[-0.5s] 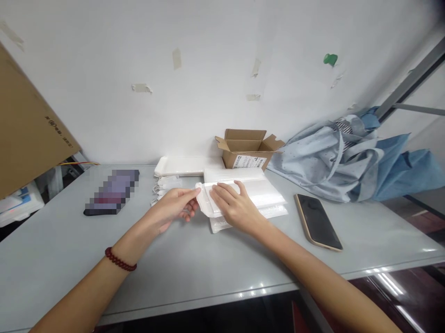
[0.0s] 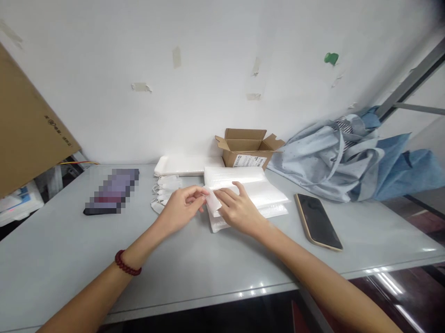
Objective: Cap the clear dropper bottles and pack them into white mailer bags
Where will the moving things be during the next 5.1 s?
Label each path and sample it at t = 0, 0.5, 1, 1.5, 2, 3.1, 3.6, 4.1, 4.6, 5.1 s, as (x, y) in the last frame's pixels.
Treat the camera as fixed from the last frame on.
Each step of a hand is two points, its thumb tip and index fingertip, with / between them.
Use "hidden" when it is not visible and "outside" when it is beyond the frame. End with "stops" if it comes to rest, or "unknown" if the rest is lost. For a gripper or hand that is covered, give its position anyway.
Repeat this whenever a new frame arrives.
white mailer bag: (185, 164) (185, 164) (185, 164) (185, 164) (185, 164) (188, 163) (189, 160) (186, 159) (203, 164) (234, 177)
left hand: (208, 197)/(211, 197) (211, 202)/(216, 197) (213, 193)/(213, 195) (217, 202)/(213, 211) (217, 203)/(214, 213) (151, 181)/(163, 175) (154, 177)/(164, 166) (143, 165)/(156, 154) (160, 170)/(174, 162) (198, 190)/(205, 179)
right hand: (220, 203)/(217, 205) (225, 199)/(224, 208) (225, 200)/(214, 199) (218, 202)/(212, 201) (219, 200)/(216, 201) (217, 200)/(217, 194) (217, 200)/(217, 195) (217, 199)/(217, 190) (231, 188)/(224, 177) (238, 187)/(223, 178)

